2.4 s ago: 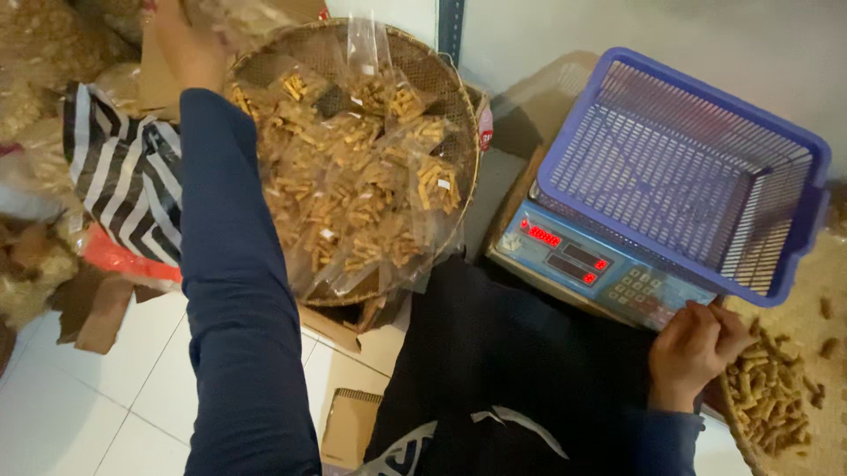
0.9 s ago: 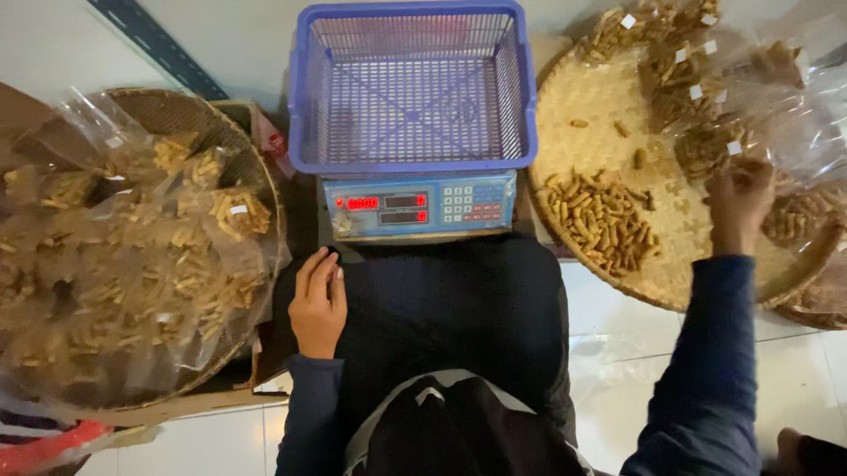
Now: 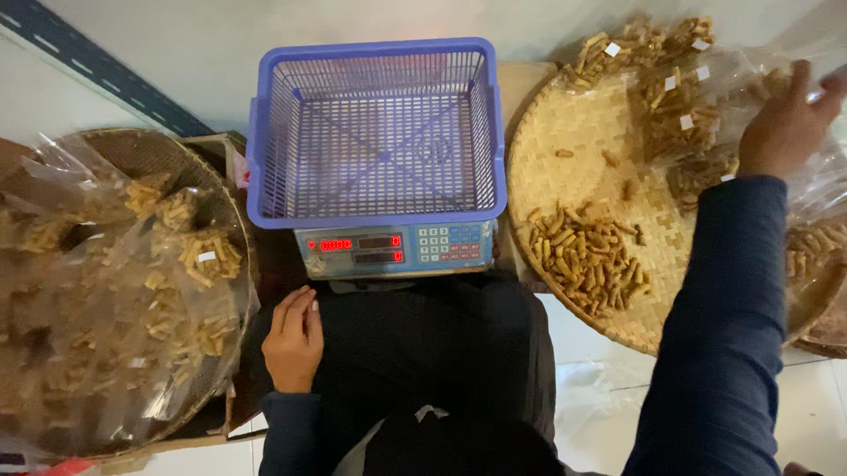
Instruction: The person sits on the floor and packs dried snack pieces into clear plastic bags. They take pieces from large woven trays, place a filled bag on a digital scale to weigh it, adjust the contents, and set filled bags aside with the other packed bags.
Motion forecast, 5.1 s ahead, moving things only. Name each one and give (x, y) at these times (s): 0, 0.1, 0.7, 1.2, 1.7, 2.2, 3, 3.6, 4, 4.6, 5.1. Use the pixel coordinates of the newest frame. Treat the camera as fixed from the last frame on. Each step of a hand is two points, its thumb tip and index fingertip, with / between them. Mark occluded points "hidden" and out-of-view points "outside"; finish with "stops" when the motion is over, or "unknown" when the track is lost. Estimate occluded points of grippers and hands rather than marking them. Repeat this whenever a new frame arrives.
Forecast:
clear bag of snack sticks: (769, 86) (769, 86) (790, 83) (586, 65) (360, 193) (348, 196) (339, 196) (285, 173) (311, 284) (316, 288) (317, 287)
small handful of snack sticks: hidden hidden hidden hidden hidden hidden hidden hidden hidden (360, 308) (464, 280)
left hand: (313, 302)/(310, 292) (316, 299)/(314, 289) (322, 302)/(320, 293) (316, 311)/(314, 303) (299, 327)/(295, 318) (301, 326)/(298, 319) (299, 329)/(296, 322) (348, 321)/(365, 273) (302, 297)/(300, 271) (308, 301)/(311, 277) (279, 304)/(307, 275)
right hand: (787, 101)/(803, 66) (783, 98)/(782, 70) (829, 73)/(823, 79) (697, 28)/(696, 31) (391, 194)/(379, 188) (441, 251)/(422, 241) (354, 211)/(348, 200) (356, 150)/(363, 159) (404, 281)/(398, 276) (370, 332)/(359, 277) (464, 298)/(455, 262)

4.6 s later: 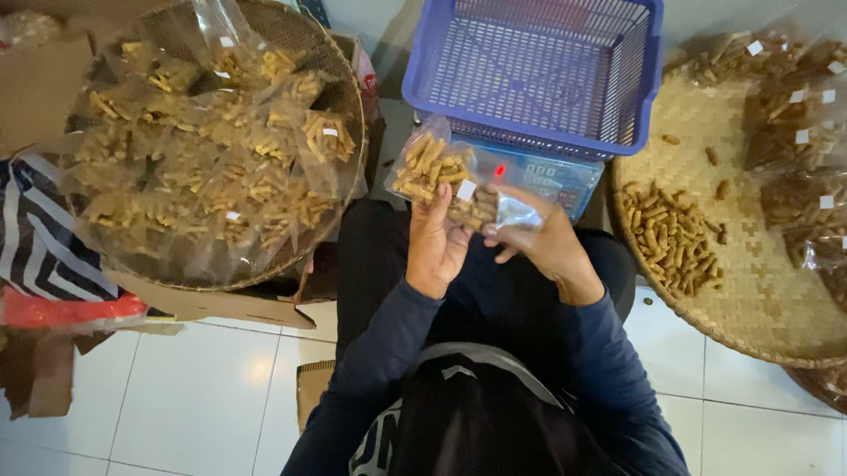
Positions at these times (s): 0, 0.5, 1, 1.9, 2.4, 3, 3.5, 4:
clear bag of snack sticks: (447, 180) (442, 182) (439, 195) (455, 215) (527, 239) (519, 237) (492, 223) (485, 205)
small handful of snack sticks: (484, 208) (592, 205) (686, 223) hidden hidden hidden hidden hidden
left hand: (442, 186)/(443, 170) (409, 185)/(435, 169) (418, 197)/(436, 189) (434, 217)/(464, 203) (450, 214)/(455, 188) (457, 223)/(470, 225) (476, 240)/(485, 218) (462, 235)/(474, 204)
right hand: (490, 230)/(489, 181) (588, 222)/(587, 188) (665, 225)/(706, 193) (547, 228)/(552, 196) (565, 216)/(556, 209) (548, 177)/(548, 177) (515, 159)/(519, 122) (531, 180)/(535, 169)

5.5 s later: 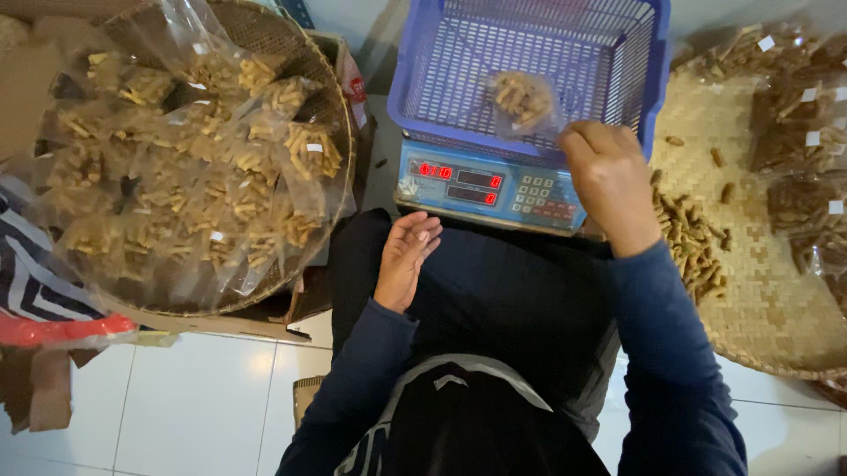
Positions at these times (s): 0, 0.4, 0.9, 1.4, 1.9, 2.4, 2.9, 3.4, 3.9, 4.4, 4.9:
clear bag of snack sticks: (523, 102) (519, 91) (531, 105) (523, 122) (519, 125) (514, 118) stops
pinch of golden snack sticks: hidden hidden hidden hidden hidden hidden hidden (716, 236) (547, 138) (550, 134) (546, 143)
left hand: (425, 235)/(425, 218) (489, 153)/(481, 127) (505, 88)/(499, 84) (497, 116)/(485, 110) (496, 123)/(500, 107) (453, 141)/(439, 121) (377, 262)/(376, 256) stops
right hand: (572, 151)/(562, 139) (564, 102)/(562, 94) (585, 109)/(575, 99) (569, 131)/(556, 123) (550, 155)/(535, 133) (673, 165)/(686, 136) (679, 226)/(691, 220) (726, 224)/(724, 231) (567, 148)/(559, 128) (566, 146)/(566, 126) (565, 152)/(563, 138)

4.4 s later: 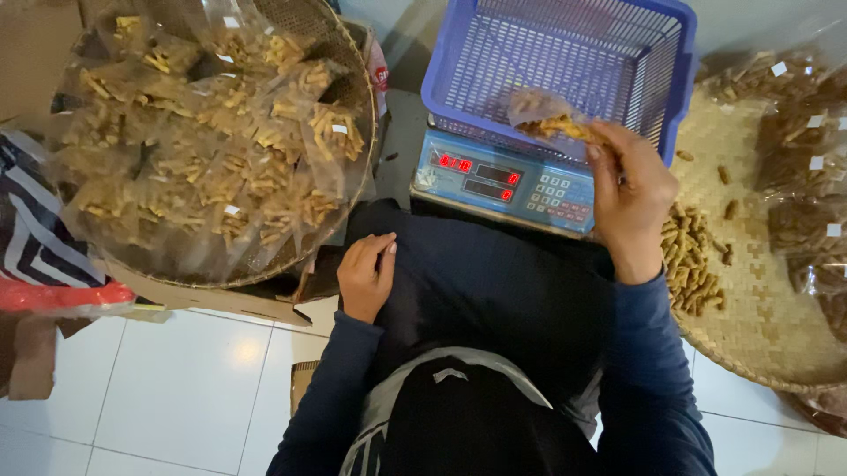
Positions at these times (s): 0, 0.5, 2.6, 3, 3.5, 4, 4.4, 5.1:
clear bag of snack sticks: (540, 115) (540, 115) outside (167, 20) (151, 41) stops
clear bag of snack sticks: hidden hidden hidden hidden outside outside outside (817, 178)
left hand: (392, 242)/(391, 236) (392, 243)/(391, 237) outside outside (346, 220)/(343, 201) (413, 227)/(416, 217) (423, 217)/(425, 207) (433, 212)/(436, 203)
right hand: (597, 145)/(599, 126) (596, 151)/(596, 137) (631, 233)/(633, 226) (616, 226)/(619, 218) (657, 249)/(662, 244) outside outside outside

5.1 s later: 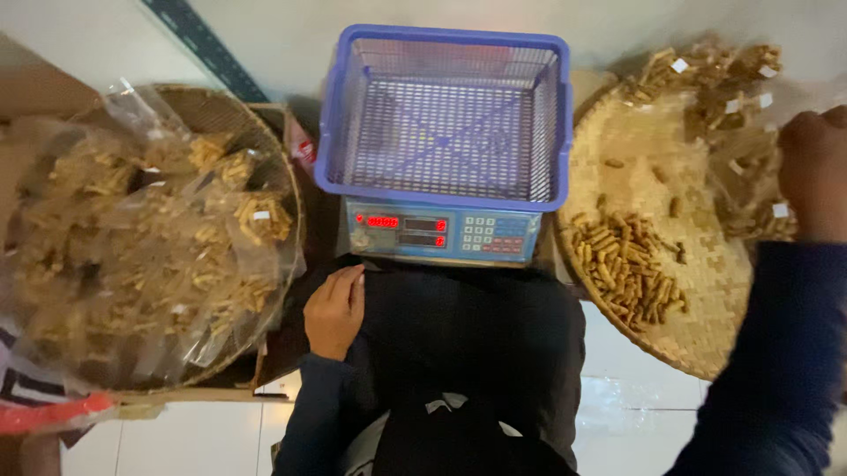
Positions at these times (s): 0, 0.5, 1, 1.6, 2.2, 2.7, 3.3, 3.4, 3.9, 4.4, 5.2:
clear bag of snack sticks: (745, 159) (492, 113) (447, 163) (447, 165) (447, 165) (419, 143) (344, 254) (346, 256) (366, 267) (366, 269) (369, 279)
golden snack stick: hidden hidden hidden hidden hidden hidden hidden hidden hidden (398, 299) (641, 252)
left hand: (359, 275)/(358, 266) (356, 283)/(355, 276) (344, 286)/(342, 278) (341, 291)/(339, 284) (346, 292)/(345, 285) (418, 306)/(430, 292) (321, 270)/(344, 242) (324, 275)/(342, 248) (354, 287)/(358, 260) (357, 289)/(355, 263) (336, 296)/(350, 276)
right hand: (786, 141)/(781, 137) (583, 92)/(574, 90) (454, 191)/(445, 179) (629, 248)/(644, 227) (534, 225)/(544, 192) (445, 119)/(459, 121) (399, 314)/(395, 305) (415, 306)/(406, 296) (418, 313)/(405, 269) (414, 323)/(397, 297) (645, 271)/(650, 268)

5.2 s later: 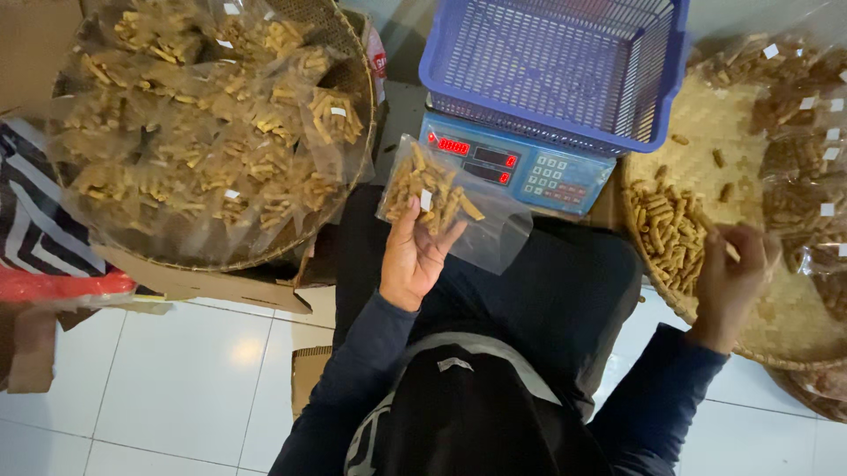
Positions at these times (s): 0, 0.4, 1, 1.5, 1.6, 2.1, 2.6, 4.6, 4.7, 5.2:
clear bag of snack sticks: (437, 198) (463, 223) (512, 194) (536, 51) (535, 84) (535, 91) (535, 91) outside outside outside
left hand: (411, 203)/(426, 188) (435, 211)/(459, 205) (424, 229)/(461, 239) (439, 245)/(451, 244) (439, 244)/(451, 243) (441, 247)/(453, 246) (450, 254)/(460, 252) outside outside outside
right hand: (703, 239)/(709, 237) (587, 293)/(597, 276) (572, 165)/(590, 161) (587, 52)/(599, 60) (566, 75)/(581, 83) (604, 132)/(609, 95) (578, 222)/(583, 209) (558, 204)/(554, 197) (553, 203)/(551, 195) (546, 205)/(542, 197)

